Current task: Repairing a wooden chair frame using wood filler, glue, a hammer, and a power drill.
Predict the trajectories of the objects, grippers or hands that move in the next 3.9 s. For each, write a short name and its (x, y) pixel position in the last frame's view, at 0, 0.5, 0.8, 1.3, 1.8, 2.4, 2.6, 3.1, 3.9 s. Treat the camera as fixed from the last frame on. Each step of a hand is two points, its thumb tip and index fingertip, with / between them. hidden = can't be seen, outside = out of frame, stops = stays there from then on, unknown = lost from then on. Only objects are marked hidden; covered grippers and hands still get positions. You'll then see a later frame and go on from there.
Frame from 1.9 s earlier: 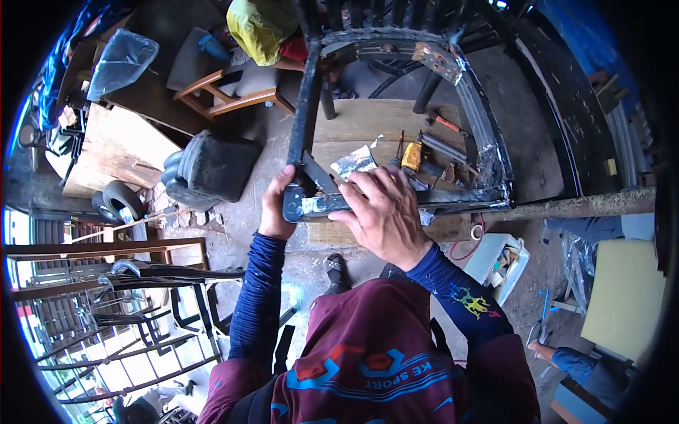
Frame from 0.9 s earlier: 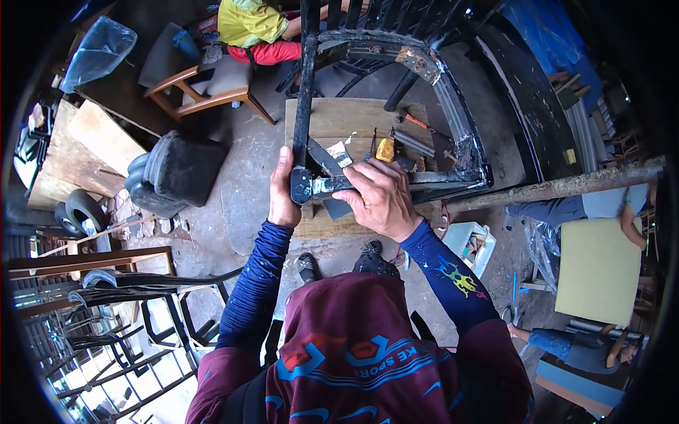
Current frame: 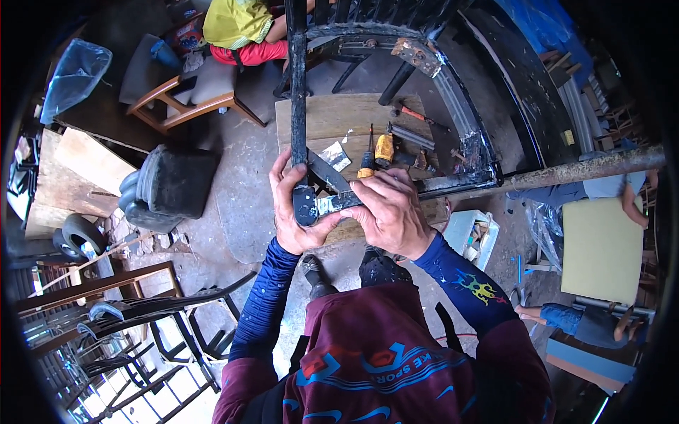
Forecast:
black wooden chair frame: (382, 95) (389, 92) (367, 101) (375, 99) (372, 96) (375, 96) (377, 91) (373, 90) (396, 89)
claw hammer with orange and black handle: (416, 116) (416, 116) (416, 116) (477, 110) (305, 248) (317, 249) (339, 188) (337, 172) (417, 166)
left hand: (352, 217)/(303, 163) (331, 220)/(278, 176) (304, 233)/(237, 202) (341, 226)/(289, 175) (354, 207)/(312, 159) (350, 207)/(309, 161) stops
right hand: (350, 209)/(355, 184) (542, 134)/(538, 128) (425, 126)/(424, 118) (481, 127)/(482, 125) (433, 219)/(392, 187) (440, 223)/(398, 187) (444, 179)/(406, 136) (419, 173)/(395, 128) (419, 174)/(404, 149)

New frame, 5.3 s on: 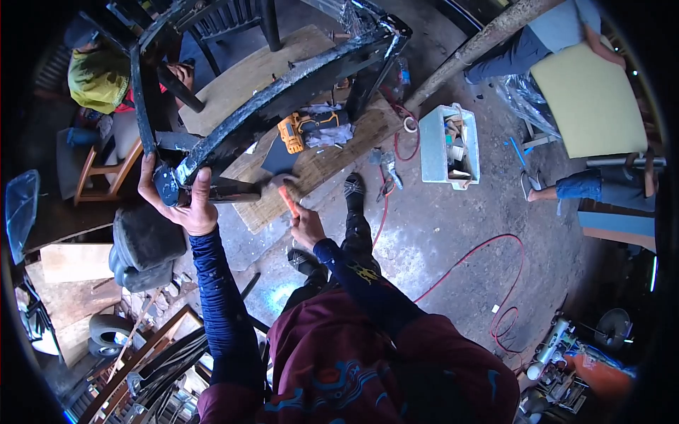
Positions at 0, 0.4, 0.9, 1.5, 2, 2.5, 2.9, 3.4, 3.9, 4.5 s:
black wooden chair frame: (244, 58) (250, 30) (233, 21) (231, 18) (208, 31) (176, 49) (170, 44) (172, 57) (134, 104) (211, 44)
claw hammer with orange and black handle: (289, 201) (362, 164) (447, 85) (454, 18) (435, 30) (224, 137) (260, 30) (143, 90) (104, 129) (136, 164)
left hand: (208, 168)/(150, 155) (205, 175)/(151, 160) (210, 177)/(153, 163) (216, 172)/(159, 156) (228, 161)/(173, 145) (230, 157)/(170, 144) (234, 156)/(174, 139) (235, 161)/(147, 160) (232, 159)/(134, 172) (207, 157)/(210, 153)
right hand: (294, 221)/(291, 204) (361, 187)/(363, 168) (449, 112)/(453, 92) (471, 51)/(461, 32) (462, 60)/(448, 35) (277, 146)/(226, 121) (255, 81)/(274, 71) (150, 94)/(129, 94) (69, 134)/(70, 155) (150, 154)/(148, 149)

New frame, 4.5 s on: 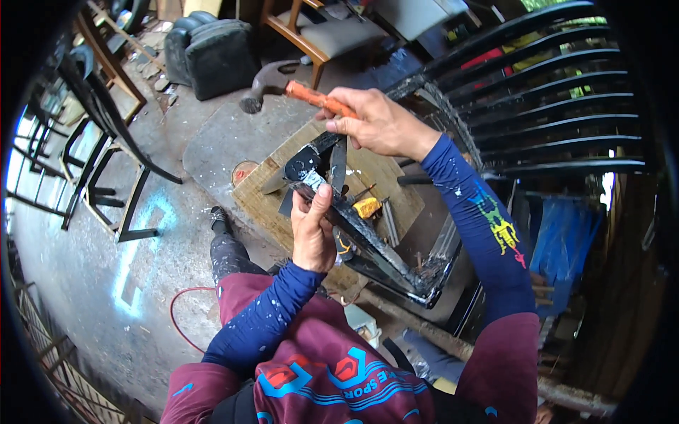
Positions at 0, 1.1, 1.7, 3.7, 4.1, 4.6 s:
black wooden chair frame: (419, 180) (401, 151) (414, 158) (428, 176) (424, 176) (420, 176)
claw hammer with orange and black handle: (318, 101) (319, 108) (282, 78) (368, 167) stops
left hand: (325, 187)/(322, 175) (318, 199)/(343, 147) (328, 183)/(339, 166) (296, 168)/(304, 137) (321, 175)/(313, 143) (328, 195)/(318, 145)
right hand: (330, 126)/(332, 116) (343, 135)/(332, 130) (351, 65)/(302, 61) (348, 136)/(313, 155) (341, 128)/(309, 158) (337, 136)/(308, 163)

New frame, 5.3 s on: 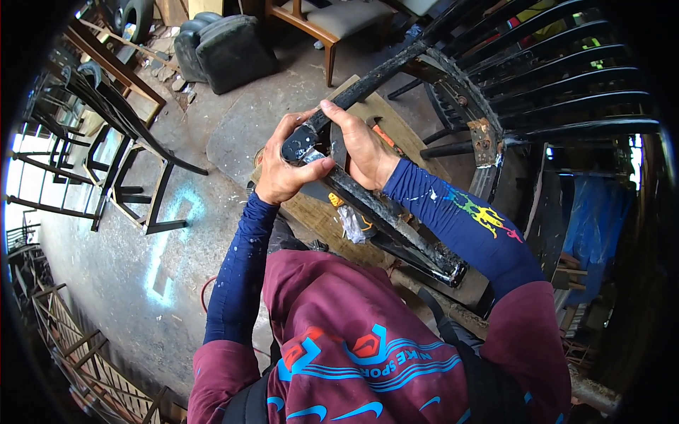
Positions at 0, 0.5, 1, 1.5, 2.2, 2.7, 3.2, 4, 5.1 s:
black wooden chair frame: (435, 143) (434, 146) (438, 132) (460, 109) (444, 130) (432, 136) (429, 134) (427, 137) (397, 118)
left hand: (332, 164)/(315, 114) (330, 161)/(315, 112) (325, 166)/(312, 118) (307, 158)/(292, 119) (318, 137)/(306, 101) (340, 151)/(322, 106) (343, 159)/(321, 111) (341, 158)/(316, 115) (315, 178)/(326, 128)
right hand: (330, 94)/(304, 121) (303, 127)/(299, 134) (298, 138)/(294, 138) (284, 141)/(279, 133) (292, 124)/(290, 123) (315, 125)/(312, 126) (330, 96)/(314, 115) (317, 109)/(309, 125) (343, 109)/(332, 129)

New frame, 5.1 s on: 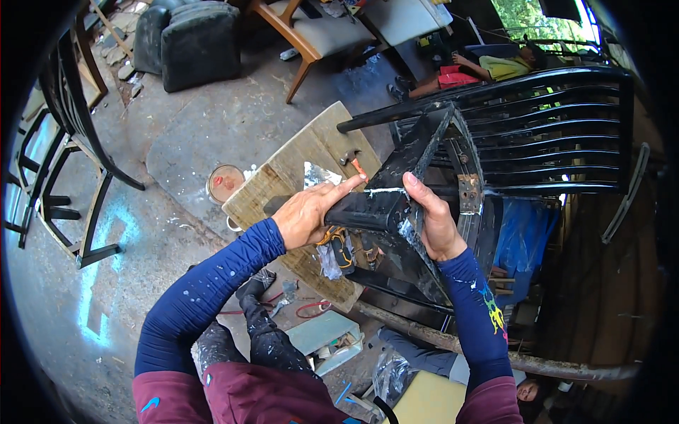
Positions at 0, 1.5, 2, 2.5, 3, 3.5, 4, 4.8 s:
black wooden chair frame: (451, 185) (447, 153) (447, 162) (462, 200) (458, 201) (457, 196) (443, 192) (403, 190)
left hand: (327, 223)/(361, 173) (365, 263)/(390, 184) (354, 267)/(384, 183) (401, 267)/(372, 159) (378, 205)/(361, 166) (381, 209)/(363, 170) (373, 206)/(342, 166) (339, 197)/(305, 150)
right hand: (412, 168)/(380, 180) (419, 205)/(396, 208) (411, 199)/(384, 199) (381, 172)/(352, 178) (397, 155)/(357, 177) (409, 162)/(362, 185) (483, 345)/(466, 343) (315, 246)/(331, 229)

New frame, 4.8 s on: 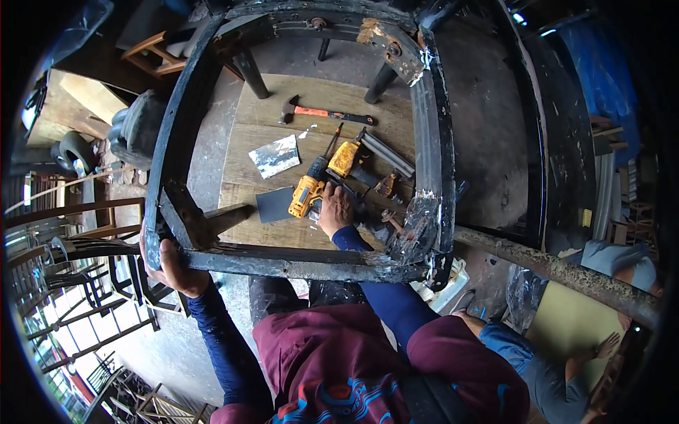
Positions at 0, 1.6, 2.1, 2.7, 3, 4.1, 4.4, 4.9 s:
black wooden chair frame: (308, 122) (268, 117) (284, 118) (296, 117) (297, 119) (301, 113) (303, 114) (277, 120)
yellow pneumatic nail gun: (350, 164) (486, 159) (434, 332) (265, 172) (251, 169) (254, 175) (259, 171) (320, 281)
left hand: (164, 243)/(152, 217) (169, 248)/(161, 222) (176, 232)/(167, 207) (166, 244)/(157, 216) (166, 245)/(157, 215) (178, 236)/(150, 227) (181, 232)/(155, 217) (181, 230)/(166, 208)
right hand: (326, 209)/(333, 184) (479, 174)/(474, 172) (423, 355)/(413, 338) (272, 208)/(272, 204) (261, 208)/(241, 184) (263, 213)/(248, 199) (269, 211)/(250, 193) (330, 298)/(333, 296)

